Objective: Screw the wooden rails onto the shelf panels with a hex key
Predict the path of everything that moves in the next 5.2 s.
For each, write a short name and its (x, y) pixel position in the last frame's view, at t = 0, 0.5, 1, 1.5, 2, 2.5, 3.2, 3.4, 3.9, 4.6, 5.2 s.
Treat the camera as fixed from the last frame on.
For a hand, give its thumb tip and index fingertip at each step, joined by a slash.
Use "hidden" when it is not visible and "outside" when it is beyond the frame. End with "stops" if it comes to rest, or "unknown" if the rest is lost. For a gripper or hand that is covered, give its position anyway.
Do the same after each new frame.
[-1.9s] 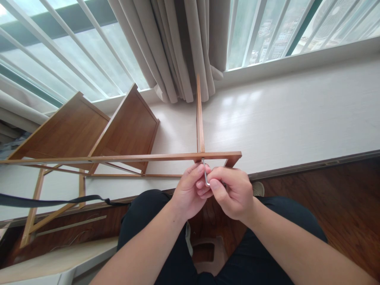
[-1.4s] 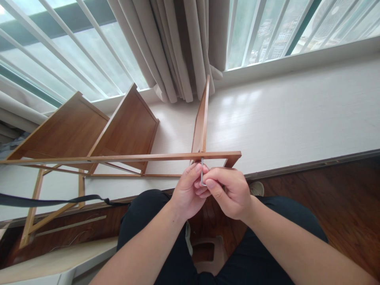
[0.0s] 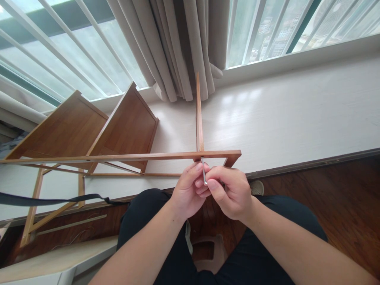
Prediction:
right hand: (209, 183)/(207, 190) (204, 188)/(199, 190) (203, 187)/(202, 190) (202, 189)/(203, 189) (204, 184)/(207, 189) (209, 183)/(205, 190) (206, 186)/(202, 190) (205, 187)/(202, 190) (203, 189)/(205, 190) (210, 183)/(205, 190) (209, 184)/(204, 189)

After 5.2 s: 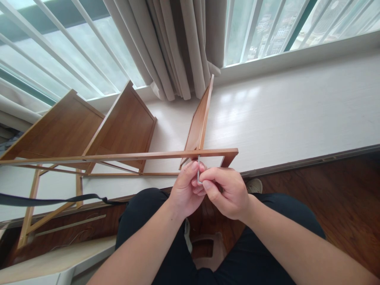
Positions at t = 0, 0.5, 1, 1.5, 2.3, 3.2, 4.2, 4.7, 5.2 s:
right hand: (206, 183)/(201, 188) (204, 185)/(204, 189) (198, 186)/(206, 189) (196, 185)/(206, 190) (207, 180)/(205, 188) (198, 185)/(206, 190) (195, 187)/(207, 187) (196, 187)/(207, 186) (199, 183)/(207, 187)

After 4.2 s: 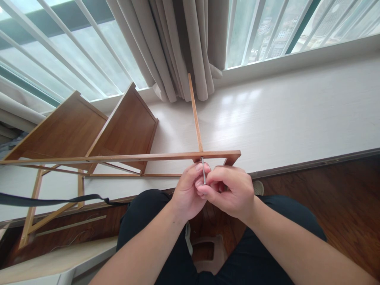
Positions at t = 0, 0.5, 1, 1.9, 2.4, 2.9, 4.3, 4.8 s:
right hand: (198, 189)/(210, 189) (199, 188)/(209, 188) (202, 185)/(210, 189) (199, 186)/(212, 188) (198, 183)/(212, 191) (197, 182)/(211, 192) (201, 178)/(205, 187) (208, 179)/(205, 188)

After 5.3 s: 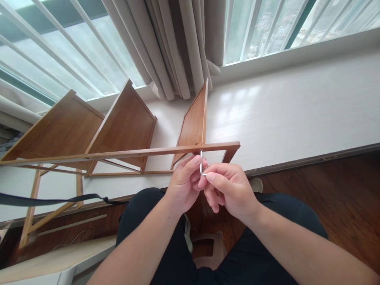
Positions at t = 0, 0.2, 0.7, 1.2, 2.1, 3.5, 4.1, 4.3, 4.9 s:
silver hex key: (201, 165) (202, 165) (201, 165) (203, 167) (205, 162) (206, 162) (205, 161) stops
right hand: (205, 174)/(202, 188) (206, 174)/(204, 187) (203, 175)/(200, 185) (205, 180)/(205, 193) (202, 175)/(202, 186) (209, 168)/(210, 187) (212, 169)/(209, 189) (207, 170)/(210, 191) (204, 168)/(205, 181)

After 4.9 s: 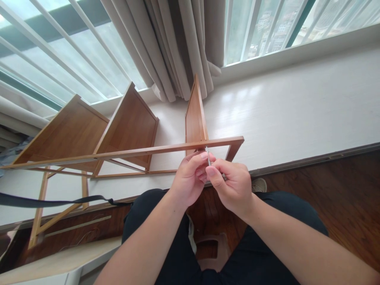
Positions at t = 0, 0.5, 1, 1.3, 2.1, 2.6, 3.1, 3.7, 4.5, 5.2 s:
silver hex key: (209, 160) (208, 159) (207, 158) (207, 157) (207, 158) (208, 158) (208, 157) (206, 153) (208, 150) (207, 150)
wooden shelf panel: (195, 121) (195, 121) (192, 121) (190, 121) (198, 119) (199, 119) (199, 119) (198, 117) (182, 116) (156, 95)
left hand: (209, 153)/(213, 163) (208, 151)/(213, 160) (207, 150)/(210, 160) (207, 150)/(211, 160) (208, 151)/(213, 160) (208, 151)/(213, 160) (208, 150)/(212, 161) (207, 148)/(210, 157) (209, 145)/(214, 152) (208, 145)/(212, 152)
right hand: (208, 169)/(208, 182) (213, 164)/(207, 185) (210, 163)/(203, 182) (211, 163)/(207, 184) (204, 173)/(209, 191) (202, 169)/(210, 182) (203, 165)/(208, 177) (199, 160)/(213, 171) (212, 155)/(212, 177) (212, 154)/(206, 176)

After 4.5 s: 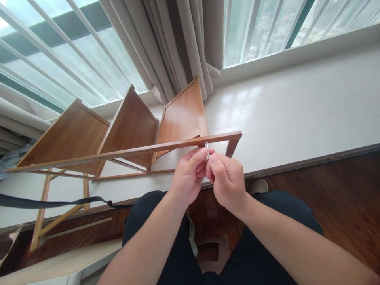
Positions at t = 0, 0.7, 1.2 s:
wooden shelf panel: (182, 119) (156, 99) (170, 114)

